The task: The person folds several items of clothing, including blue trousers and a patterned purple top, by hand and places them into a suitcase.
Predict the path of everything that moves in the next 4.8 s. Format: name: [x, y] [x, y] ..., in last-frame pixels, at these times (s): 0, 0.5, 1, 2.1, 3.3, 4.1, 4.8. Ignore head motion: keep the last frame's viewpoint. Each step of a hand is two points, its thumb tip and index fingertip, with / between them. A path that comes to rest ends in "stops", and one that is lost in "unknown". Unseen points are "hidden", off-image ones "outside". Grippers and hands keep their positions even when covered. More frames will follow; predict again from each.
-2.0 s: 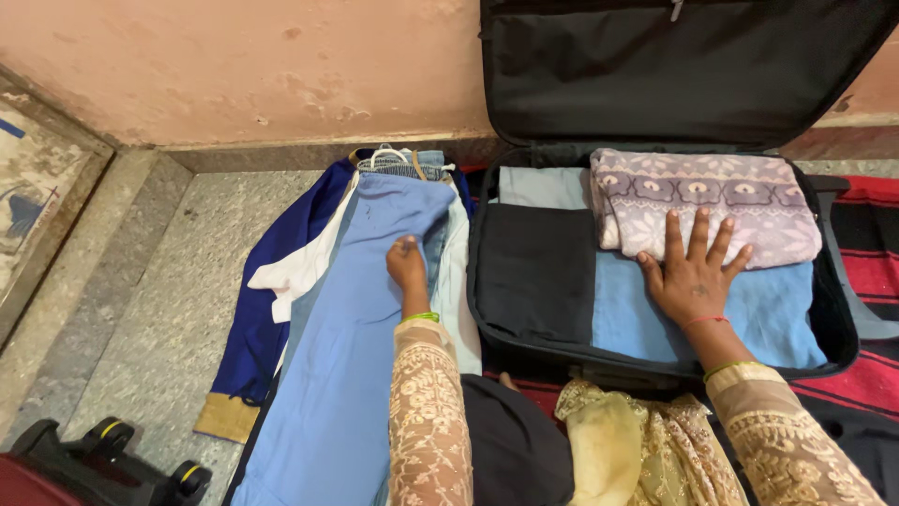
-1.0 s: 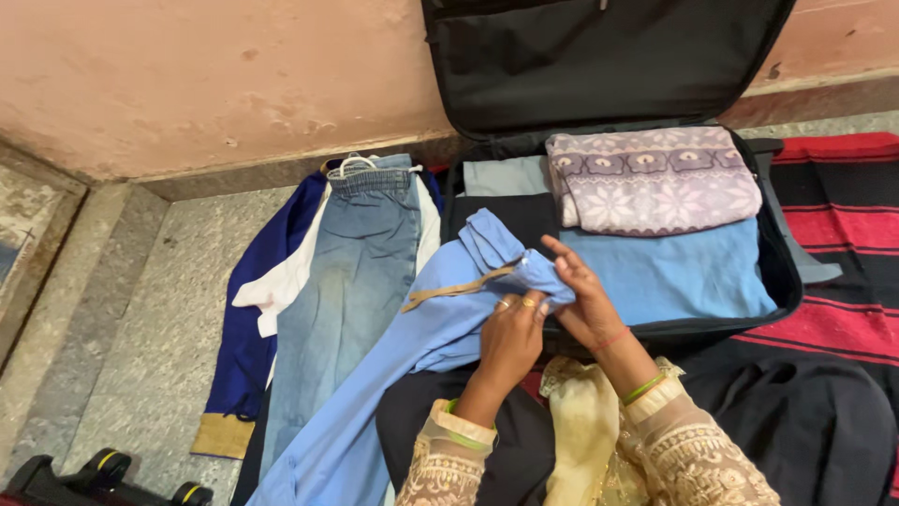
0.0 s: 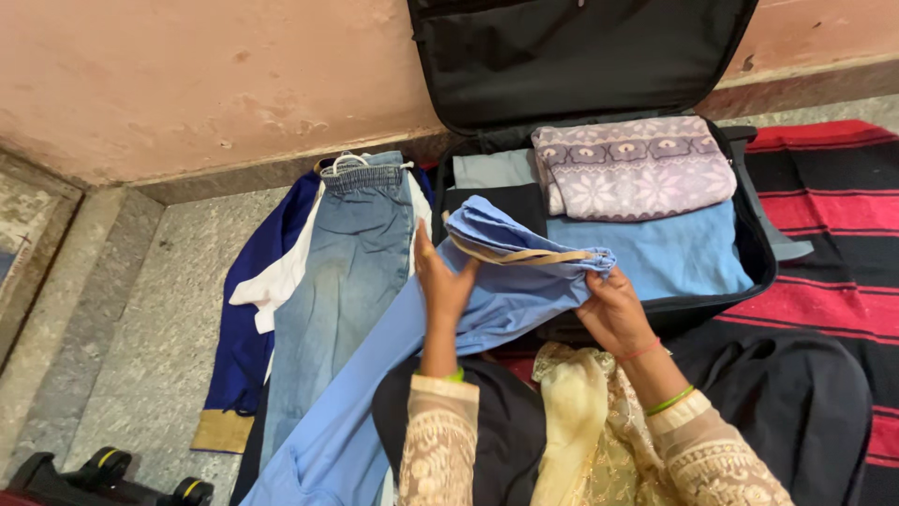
light blue cotton trousers: [407, 326] [452, 305] [458, 325] [529, 240] [566, 261] [573, 254] [577, 258]
left hand: [482, 257]/[427, 222] [472, 220]/[463, 208] [458, 300]/[456, 281] [570, 291]/[570, 264] [508, 305]/[499, 305] [608, 403]/[613, 389] [543, 329]/[532, 315]
right hand: [588, 274]/[577, 258] [564, 262]/[592, 223] [558, 250]/[542, 226] [680, 111]/[695, 95] [618, 339]/[620, 314] [653, 366]/[621, 342] [635, 324]/[626, 302]

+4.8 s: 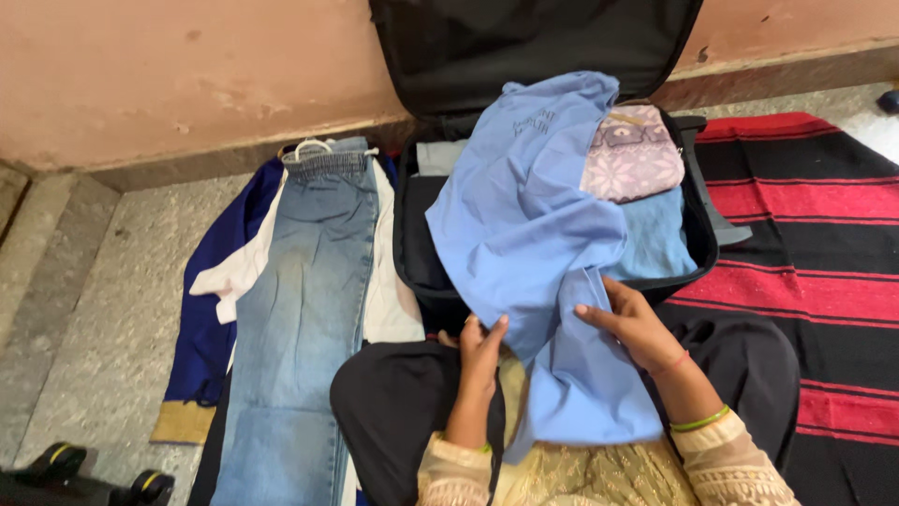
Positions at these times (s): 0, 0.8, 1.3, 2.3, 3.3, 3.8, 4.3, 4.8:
light blue cotton trousers: [534, 246] [543, 220] [543, 220] [545, 232] [544, 224] [539, 217] stops
left hand: [500, 316]/[491, 303] [446, 179]/[426, 160] [460, 310]/[452, 305] [461, 338]/[474, 315] [470, 319]/[476, 318] [486, 315]/[480, 282] [480, 289]/[476, 263] [483, 292]/[477, 258]
right hand: [584, 310]/[577, 288] [643, 189]/[648, 171] [666, 299]/[658, 306] [651, 356]/[631, 321] [665, 318]/[654, 322] [617, 321]/[615, 275] [622, 290]/[638, 251] [622, 293]/[622, 264]

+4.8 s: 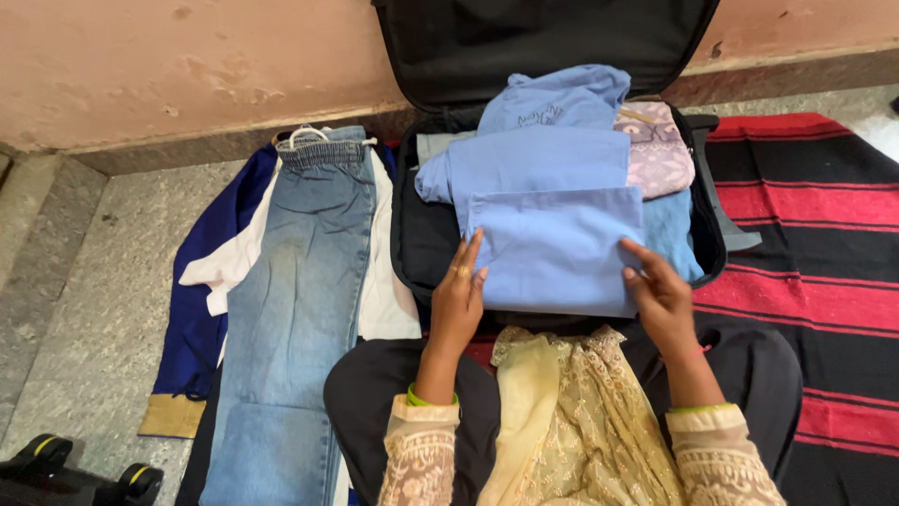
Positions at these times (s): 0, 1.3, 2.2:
left hand: [483, 276]/[479, 241] [474, 316]/[465, 264] [467, 301]/[479, 275]
right hand: [625, 280]/[627, 251] [612, 323]/[612, 269] [649, 317]/[613, 292]

